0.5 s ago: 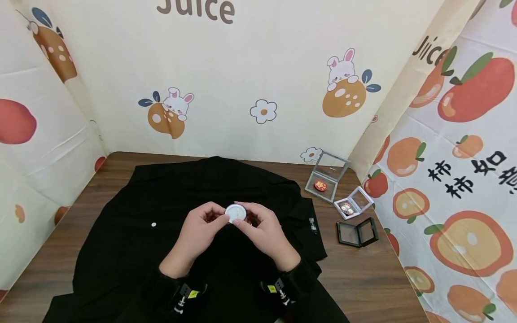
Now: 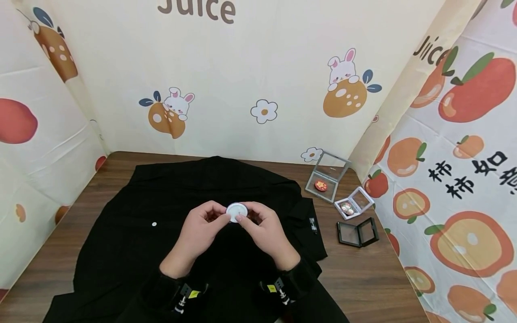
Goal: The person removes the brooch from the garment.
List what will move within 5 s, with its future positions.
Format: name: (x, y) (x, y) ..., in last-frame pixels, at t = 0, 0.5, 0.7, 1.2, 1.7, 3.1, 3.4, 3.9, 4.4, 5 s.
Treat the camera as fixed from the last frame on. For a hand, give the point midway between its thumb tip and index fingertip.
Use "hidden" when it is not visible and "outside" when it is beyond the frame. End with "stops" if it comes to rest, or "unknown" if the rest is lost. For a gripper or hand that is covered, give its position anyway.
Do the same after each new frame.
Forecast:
round pin brooch with white back: (237, 212) (238, 212) (238, 212) (239, 213) (239, 213) (238, 217) (237, 220) (240, 224) (245, 231) (248, 231)
left hand: (228, 216) (229, 216) (230, 216) (230, 217) (231, 217) (230, 217) (230, 219) (234, 224) (237, 230) (229, 233)
right hand: (235, 214) (237, 216) (237, 216) (237, 215) (237, 215) (237, 220) (238, 220) (239, 222) (239, 231) (246, 234)

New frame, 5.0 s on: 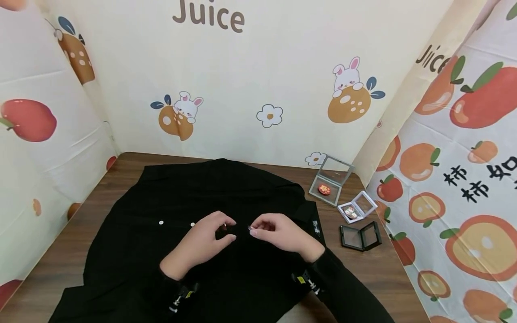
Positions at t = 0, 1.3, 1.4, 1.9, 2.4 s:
round pin brooch with white back: (252, 230) (339, 225) (344, 225) hidden hidden
left hand: (234, 232) (194, 242) unknown
right hand: (250, 233) (339, 229) (345, 229) (350, 234) (352, 240)

